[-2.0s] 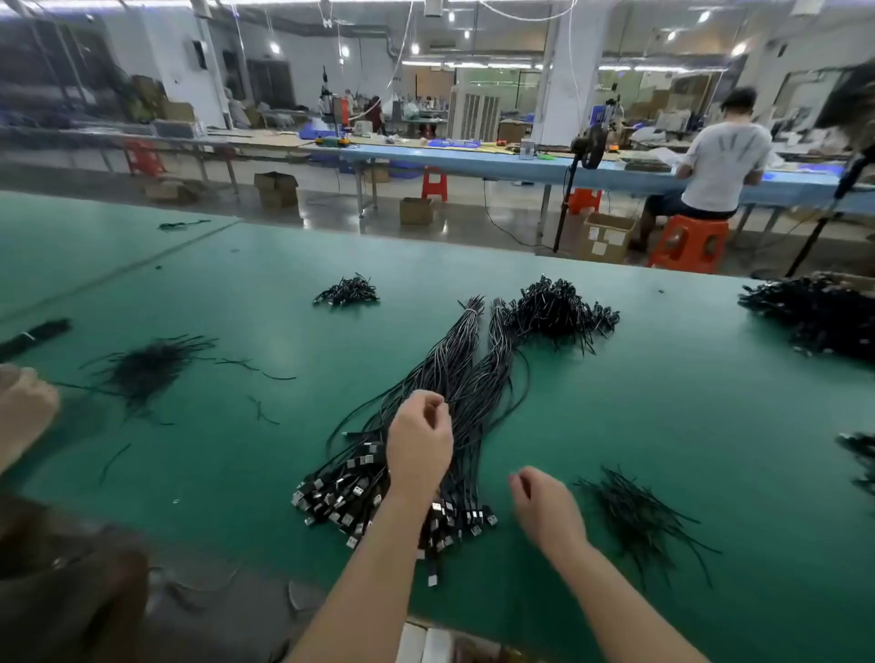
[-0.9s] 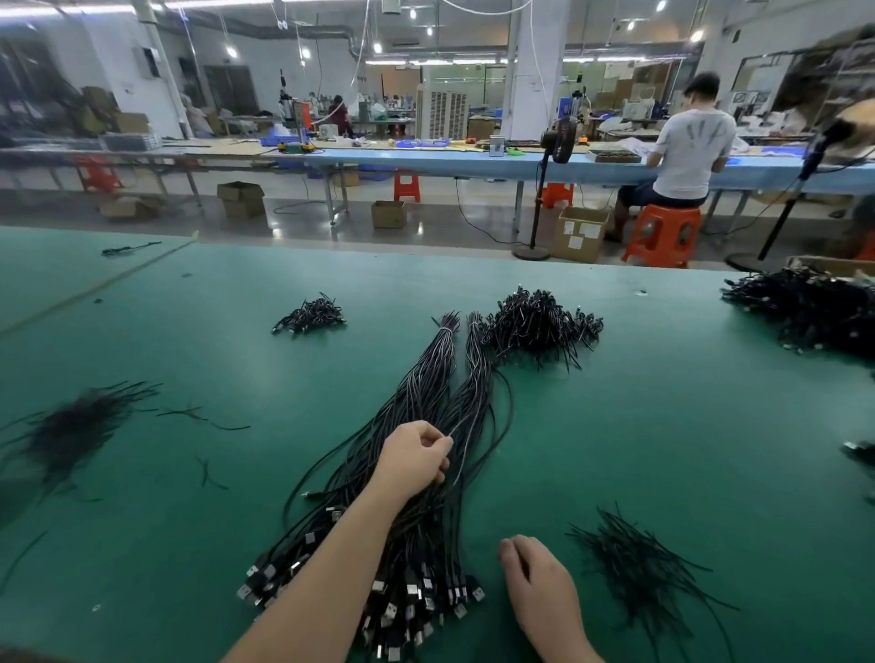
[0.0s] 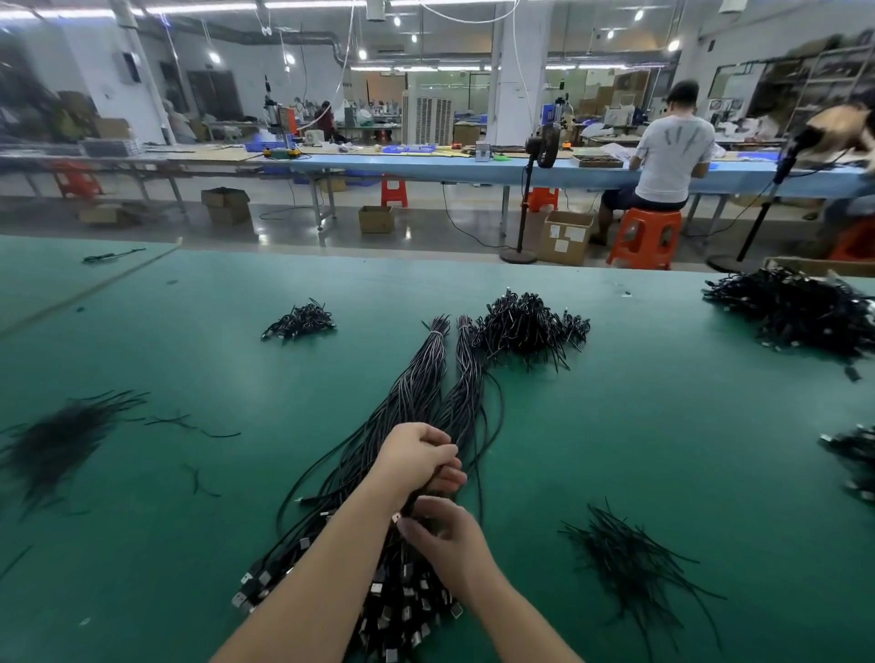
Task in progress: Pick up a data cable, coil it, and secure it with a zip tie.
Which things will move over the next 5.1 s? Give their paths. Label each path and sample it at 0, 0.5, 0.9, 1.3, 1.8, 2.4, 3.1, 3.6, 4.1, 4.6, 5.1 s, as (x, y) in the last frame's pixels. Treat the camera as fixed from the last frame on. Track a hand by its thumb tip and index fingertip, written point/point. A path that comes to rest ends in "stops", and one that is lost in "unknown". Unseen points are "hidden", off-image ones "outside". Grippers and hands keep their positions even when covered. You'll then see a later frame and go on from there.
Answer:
black USB data cable: (427, 484) (442, 467) (470, 454) (494, 435) (538, 420) (597, 503) (556, 540) (551, 522) (563, 506) (504, 460) (511, 457)
left hand: (450, 448)/(448, 443) (451, 427)/(457, 420) (467, 438)/(478, 440) (499, 439)/(492, 450) (474, 506)/(462, 525) (537, 419)/(526, 395) (547, 393)/(571, 419) (512, 369)/(540, 391) (555, 442)/(572, 484) (506, 452)/(538, 456) (472, 408)/(491, 400)
right hand: (399, 522)/(399, 521) (424, 475)/(436, 451) (471, 425)/(460, 415) (522, 380)/(507, 394) (735, 193)/(702, 210) (565, 297)/(549, 313) (533, 362)/(513, 374) (547, 376)/(497, 439) (528, 387)/(561, 413) (495, 371)/(495, 412) (488, 385)/(493, 429)

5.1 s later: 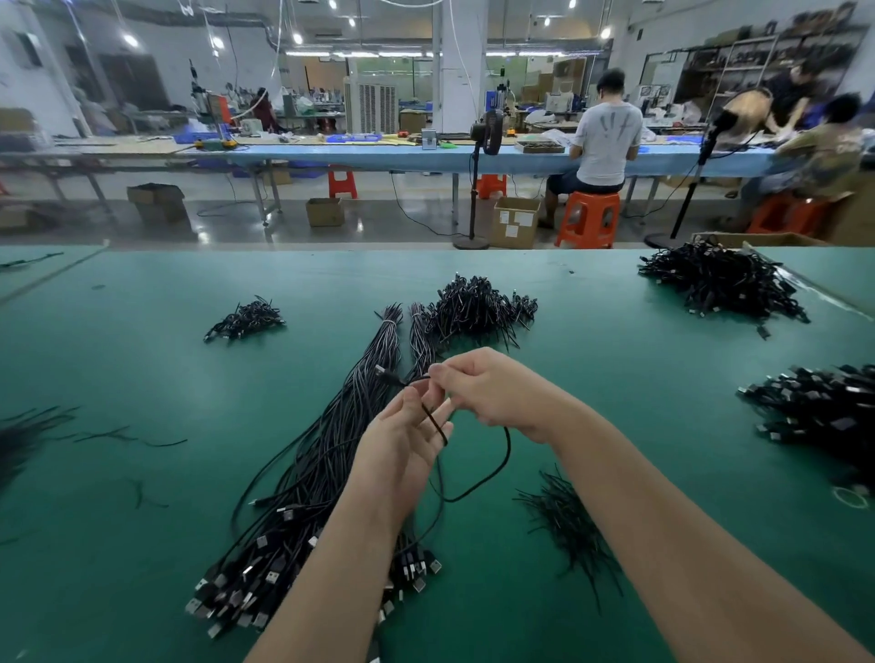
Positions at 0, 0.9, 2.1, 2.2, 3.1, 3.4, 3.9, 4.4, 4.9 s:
black USB data cable: (458, 431) (437, 416) (421, 410) (420, 408) (413, 423) (438, 427) (411, 429) (412, 421) (415, 418)
left hand: (418, 388)/(438, 380) (405, 369)/(426, 353) (401, 371)/(430, 371) (394, 366)/(423, 365) (394, 355)/(424, 342) (435, 408)/(464, 418) (412, 397)/(437, 391) (386, 380)/(411, 372) (399, 372)/(423, 367)
right hand: (430, 364)/(439, 406) (426, 399)/(450, 448) (423, 412)/(461, 462) (422, 412)/(443, 459) (451, 414)/(478, 443) (450, 379)/(454, 400) (420, 383)/(428, 411) (416, 421)/(427, 456) (434, 438)/(454, 470)

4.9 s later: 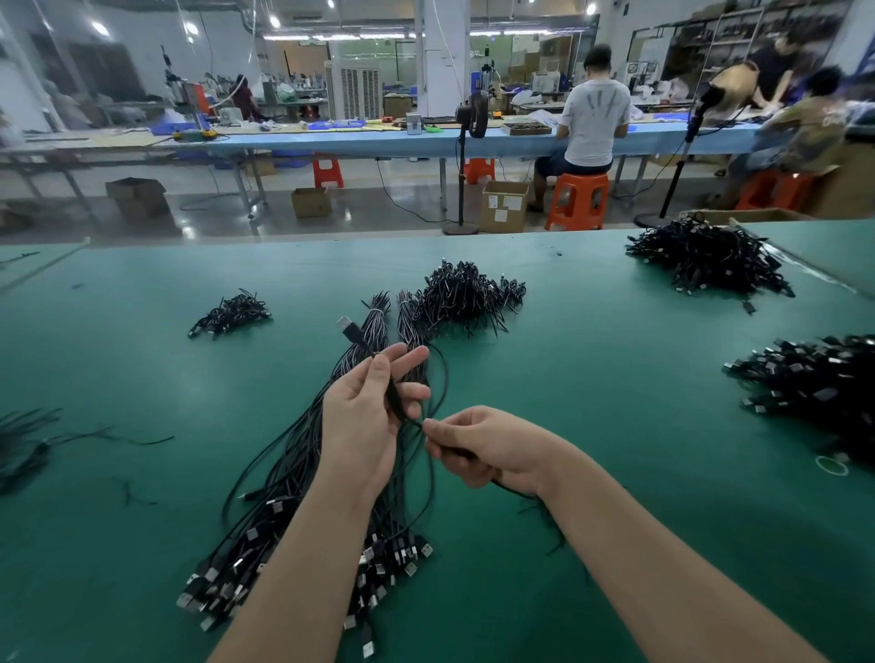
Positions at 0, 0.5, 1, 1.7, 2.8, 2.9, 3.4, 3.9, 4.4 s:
black USB data cable: (398, 405) (428, 401) (421, 399) (425, 415) (429, 429) (431, 431) (442, 436) (438, 451) (432, 463)
left hand: (381, 359)/(405, 353) (428, 403)/(456, 411) (419, 397)/(440, 431) (415, 382)/(435, 379) (427, 412)/(447, 418) (428, 416)/(447, 422) (436, 422)/(454, 433) (447, 433)/(429, 450) (433, 440)/(429, 454)
right hand: (418, 423)/(438, 455) (444, 379)/(456, 393) (437, 378)/(436, 399) (427, 441)/(438, 470) (418, 455)/(418, 448) (419, 456)/(419, 453) (431, 448)/(430, 448) (436, 462)/(437, 481) (431, 471)/(431, 492)

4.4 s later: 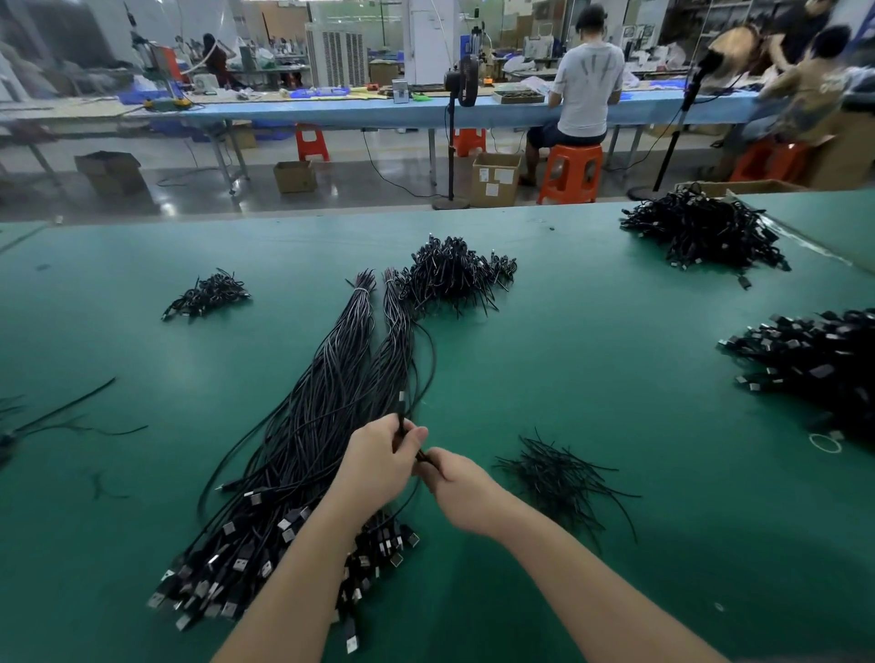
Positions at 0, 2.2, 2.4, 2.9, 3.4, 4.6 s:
black USB data cable: (417, 451) (456, 457) (452, 443) (448, 448) (448, 448) (442, 471)
thin black twist tie: hidden (467, 409) (386, 409) (455, 453) (459, 464) (450, 461)
left hand: (418, 427)/(414, 442) (443, 402)/(448, 404) (379, 416)/(385, 409) (441, 458)/(457, 454) (436, 455)/(448, 457) (435, 497)/(440, 461)
right hand: (416, 460)/(416, 482) (454, 461)/(452, 484) (456, 455)/(458, 484) (452, 463)/(453, 488) (448, 463)/(442, 477) (443, 466)/(437, 488)

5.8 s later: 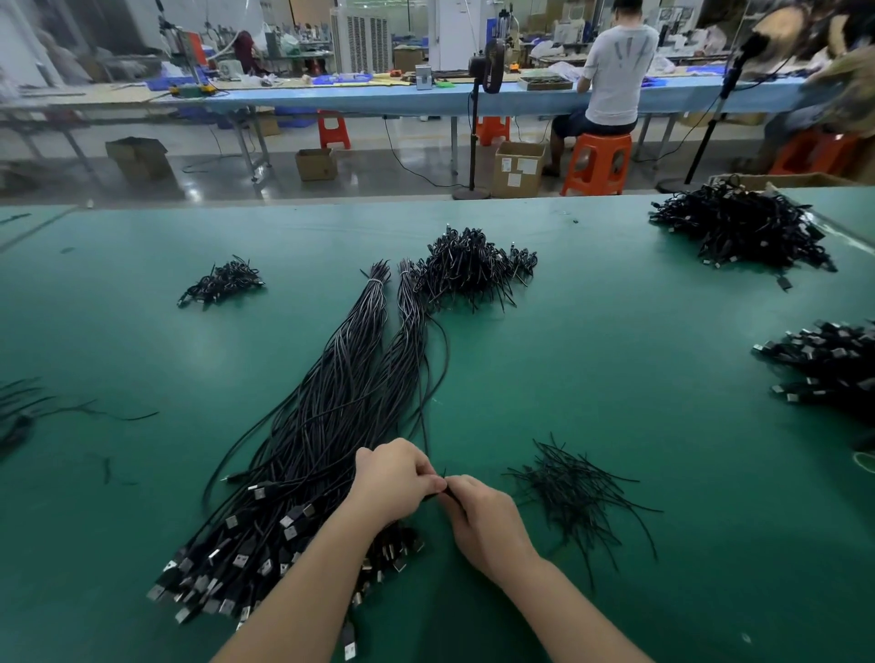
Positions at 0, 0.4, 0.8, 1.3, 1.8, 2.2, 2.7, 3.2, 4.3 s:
black USB data cable: (446, 492) (444, 489) (445, 494) (444, 499) (429, 432) (433, 433) (443, 445) (421, 419) (430, 423)
thin black twist tie: (444, 480) hidden hidden hidden (422, 433) (428, 430) (436, 438) (414, 416) (421, 421)
left hand: (446, 470)/(435, 485) (446, 460)/(442, 470) (446, 465)/(443, 474) (424, 477)/(428, 474) (417, 431)/(426, 440) (423, 426)/(427, 428) (421, 433)/(422, 437) (407, 420)/(413, 425) (409, 418)/(416, 423)
right hand: (441, 492)/(442, 495) (445, 487)/(439, 491) (448, 491)/(440, 496) (440, 495)/(439, 507) (424, 433)/(418, 418) (431, 429)/(426, 425) (430, 435)/(428, 450) (428, 433)/(426, 391) (434, 430)/(423, 413)

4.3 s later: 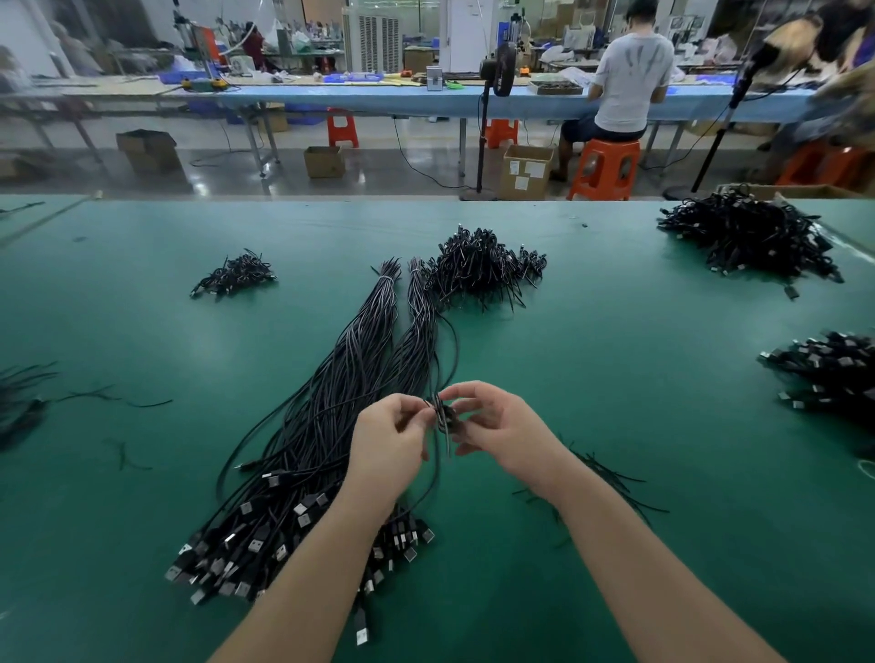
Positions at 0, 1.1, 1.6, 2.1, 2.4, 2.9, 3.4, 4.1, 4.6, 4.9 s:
black USB data cable: (444, 417) (450, 422) (450, 413) (465, 418) (478, 437) (457, 414) (483, 435) (488, 444) (465, 420) (467, 439)
thin black twist tie: (436, 414) (445, 422) (447, 419) (461, 417) (469, 426) (450, 416) (468, 425) (477, 435) (452, 426) (463, 421)
left hand: (424, 412)/(431, 417) (436, 424)/(447, 431) (444, 419)/(449, 428) (445, 415)/(449, 424) (443, 428)/(459, 428) (437, 416)/(444, 422) (451, 420)/(455, 430) (457, 432)/(461, 442) (437, 429)/(443, 433) (451, 417)/(457, 430)
right hand: (449, 423)/(438, 407) (457, 443)/(443, 419) (455, 429)/(446, 408) (464, 412)/(456, 408) (466, 415)/(457, 434) (455, 416)/(448, 402) (468, 412)/(458, 408) (461, 408)/(462, 441) (459, 433)/(452, 421) (463, 409)/(455, 411)

